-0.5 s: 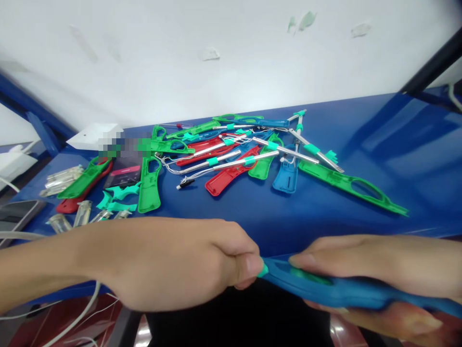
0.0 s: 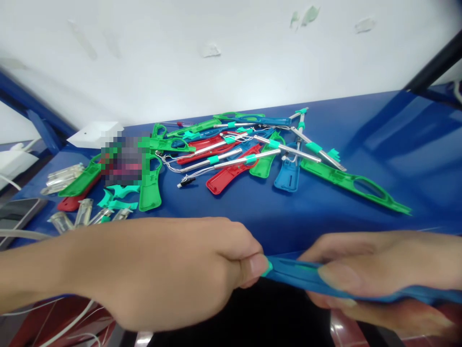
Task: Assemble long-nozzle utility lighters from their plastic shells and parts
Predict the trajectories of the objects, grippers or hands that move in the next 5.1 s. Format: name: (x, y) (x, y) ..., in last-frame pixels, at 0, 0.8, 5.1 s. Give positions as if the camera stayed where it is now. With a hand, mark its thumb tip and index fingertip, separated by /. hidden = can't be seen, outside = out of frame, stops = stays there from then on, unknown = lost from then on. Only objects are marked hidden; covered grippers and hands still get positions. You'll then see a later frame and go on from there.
blue long-nozzle utility lighter: (296, 274) (303, 270) (258, 182)
left hand: (232, 253)/(235, 290) (246, 261)/(248, 285) (284, 237)/(245, 179)
right hand: (317, 268)/(335, 320) (336, 255)/(346, 305) (248, 211)/(239, 183)

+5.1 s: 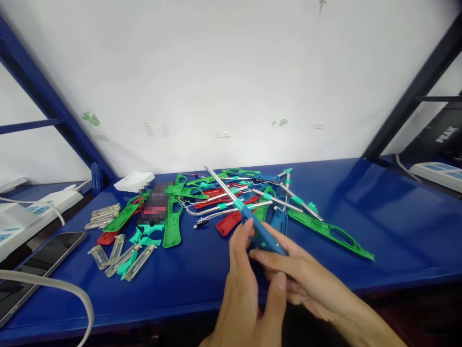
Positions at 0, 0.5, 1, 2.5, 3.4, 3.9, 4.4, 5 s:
blue long-nozzle utility lighter: (257, 227) (253, 236) (249, 240) (245, 229) (248, 236) (247, 235) (242, 233) (246, 234)
left hand: (276, 269)/(248, 224) (263, 250)/(259, 226) (265, 257)/(264, 237) (284, 259)/(262, 237) (274, 249)/(260, 237) (274, 249)/(261, 238) (269, 246)/(266, 238) (269, 243)/(267, 234)
right hand: (251, 246)/(244, 226) (266, 231)/(245, 232) unknown

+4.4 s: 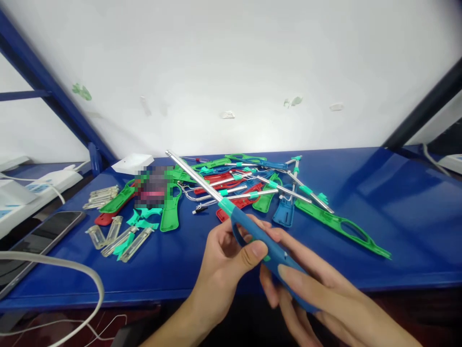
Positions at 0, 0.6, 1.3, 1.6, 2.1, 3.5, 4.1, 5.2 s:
blue long-nozzle utility lighter: (243, 223) (244, 225) (244, 224) (248, 225) (250, 232) (246, 218) (244, 221) (253, 215)
left hand: (273, 240)/(269, 230) (274, 237)/(271, 225) (269, 230)/(271, 226) (262, 223)/(274, 229) (262, 225)/(262, 224) (271, 248)/(260, 231) (273, 248)/(262, 232) (264, 261)/(264, 222)
right hand: (275, 258)/(250, 225) (268, 247)/(248, 233) (265, 246)/(245, 233) (269, 243)/(246, 240) (283, 239)/(263, 233) (264, 228)/(238, 226) (263, 232)/(239, 229) (270, 221)/(245, 233)

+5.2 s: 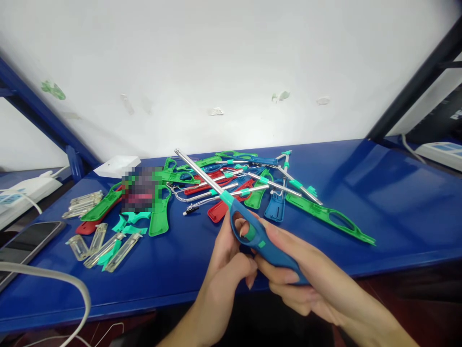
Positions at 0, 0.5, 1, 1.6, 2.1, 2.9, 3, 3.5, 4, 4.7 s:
blue long-nozzle utility lighter: (242, 214) (243, 215) (271, 232) (249, 248) (248, 247) (246, 248) stops
metal nozzle tube with teal collar, wires and black igniter: (235, 194) (235, 194) (235, 194) (235, 194) (235, 194) (235, 194) (235, 194) (235, 194) (225, 197) (227, 203)
left hand: (255, 259)/(255, 219) (257, 259)/(256, 220) (217, 261)/(242, 240) (217, 245)/(237, 231) (255, 253)/(263, 239) (258, 267)/(259, 234) (256, 267)/(257, 233) (217, 245)/(227, 225) (193, 212)/(191, 203) (200, 212)/(207, 219)
right hand: (259, 219)/(237, 232) (260, 219)/(243, 240) (286, 243)/(266, 237) (279, 253)/(270, 235) (280, 250)/(267, 231) (281, 252)/(274, 234) (281, 254)/(275, 236) (293, 251)/(285, 227) (228, 201)/(227, 192) (237, 205)/(233, 202)

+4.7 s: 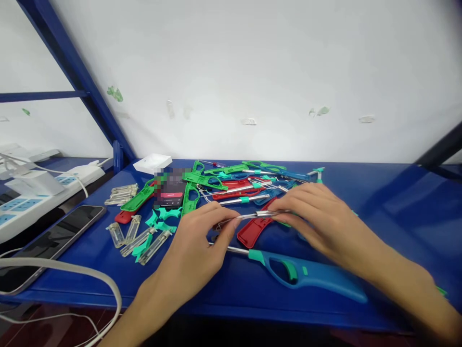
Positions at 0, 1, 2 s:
metal nozzle tube with teal collar, wires and black igniter: (261, 214) (271, 223) (265, 220)
left hand: (235, 218)/(242, 227) (247, 228)/(251, 236) (223, 220)/(231, 215)
right hand: (276, 218)/(270, 214) (290, 225)/(280, 220) (279, 226)/(269, 220)

